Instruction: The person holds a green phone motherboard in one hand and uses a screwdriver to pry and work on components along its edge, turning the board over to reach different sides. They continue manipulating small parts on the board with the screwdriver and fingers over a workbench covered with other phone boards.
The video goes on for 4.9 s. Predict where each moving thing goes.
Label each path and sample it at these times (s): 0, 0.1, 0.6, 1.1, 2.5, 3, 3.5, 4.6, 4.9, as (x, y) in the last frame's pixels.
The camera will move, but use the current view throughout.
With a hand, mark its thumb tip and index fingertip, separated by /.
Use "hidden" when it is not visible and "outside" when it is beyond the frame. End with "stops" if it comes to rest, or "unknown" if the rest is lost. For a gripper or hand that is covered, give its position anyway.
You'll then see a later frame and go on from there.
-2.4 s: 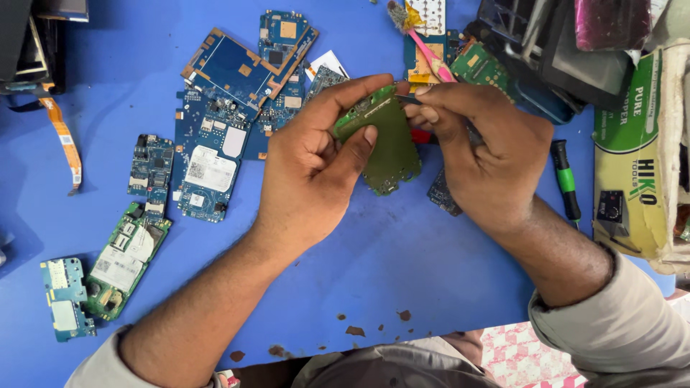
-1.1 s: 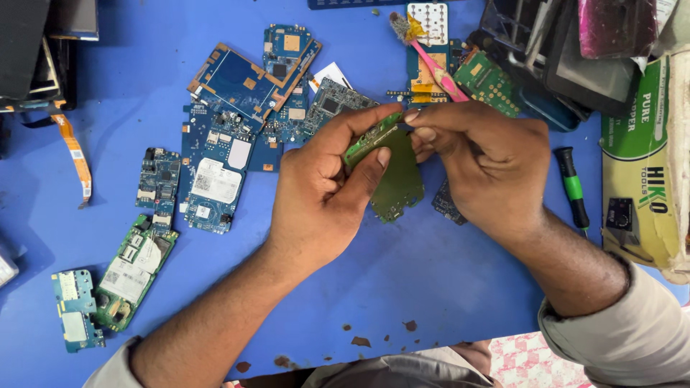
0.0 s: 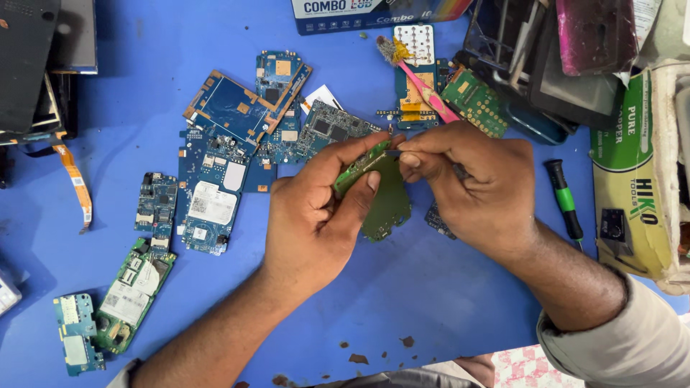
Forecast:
left hand: (377, 175)/(379, 137) (377, 177)/(380, 136) (375, 174)/(381, 141) (374, 172)/(377, 137) (374, 173)/(381, 138) (369, 164)/(374, 131) (370, 169)/(376, 136) (376, 174)/(380, 141) (376, 177)/(382, 146)
right hand: (409, 152)/(409, 144) (407, 151)/(410, 146) (412, 150)/(413, 143) (408, 149)/(408, 143) (417, 142)/(415, 133) (418, 141)/(418, 133) (410, 151)/(411, 144) (402, 158)/(402, 153) (400, 158)/(405, 155)

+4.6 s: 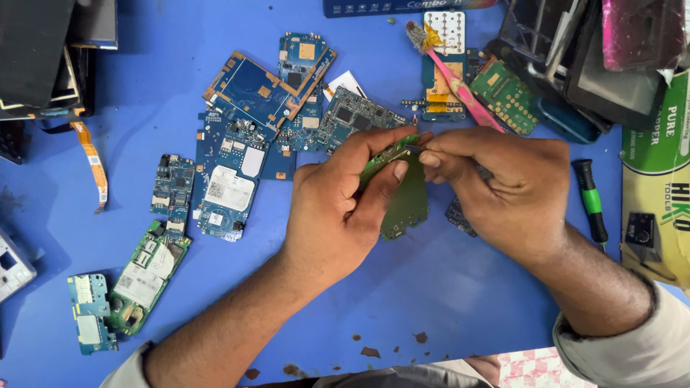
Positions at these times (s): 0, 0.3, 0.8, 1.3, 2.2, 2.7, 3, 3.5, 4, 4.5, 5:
green phone motherboard: (405, 189) (406, 191) (397, 168) (402, 179) (406, 190) (406, 189) (408, 191) (406, 184) (407, 174) (410, 177) (412, 183)
thin metal prying tool: (420, 150) (420, 152) (435, 128) (422, 140) (424, 154) (427, 153) (425, 154) (424, 149) (423, 144) (427, 147) hidden
left hand: (400, 166)/(407, 131) (400, 169)/(408, 137) (388, 148)/(396, 116) (391, 152)/(402, 123) (399, 166)/(407, 139) (399, 161)/(409, 133) (399, 164)/(409, 137) (397, 161)/(405, 134) (394, 155)/(406, 122) (397, 166)/(411, 124) (402, 166)/(416, 127)
right hand: (428, 150)/(428, 145) (426, 150)/(431, 148) (442, 130)/(442, 119) (442, 140)/(430, 125) (448, 150)/(431, 146) (449, 150)/(439, 149) (443, 149)/(435, 151) (446, 149)/(426, 144) (439, 144)/(437, 140) (451, 140)/(437, 139) (454, 138)/(438, 139)

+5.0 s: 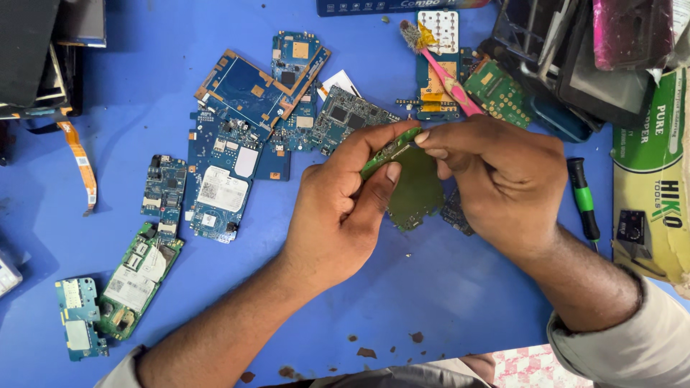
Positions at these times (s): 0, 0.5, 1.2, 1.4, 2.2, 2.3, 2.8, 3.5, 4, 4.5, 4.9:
thin metal prying tool: hidden hidden (420, 141) (421, 142) (428, 137) (427, 142) hidden hidden (430, 137) (433, 141) (435, 143)
right hand: (449, 135)/(434, 136) (454, 134)/(442, 131) (435, 140)/(431, 133) (435, 138)/(431, 134) (454, 127)/(445, 130) (446, 134)/(440, 134) (441, 145)/(423, 146) (448, 148)/(434, 147) (463, 126)/(450, 126) (458, 152)/(432, 148) (467, 134)/(458, 133)

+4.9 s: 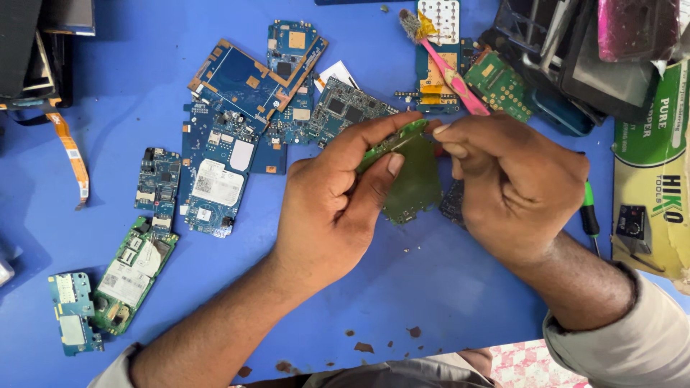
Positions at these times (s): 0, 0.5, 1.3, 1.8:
right hand: (465, 127)/(456, 126) (447, 138)/(437, 136) (459, 129)/(456, 131) (457, 140)/(442, 140)

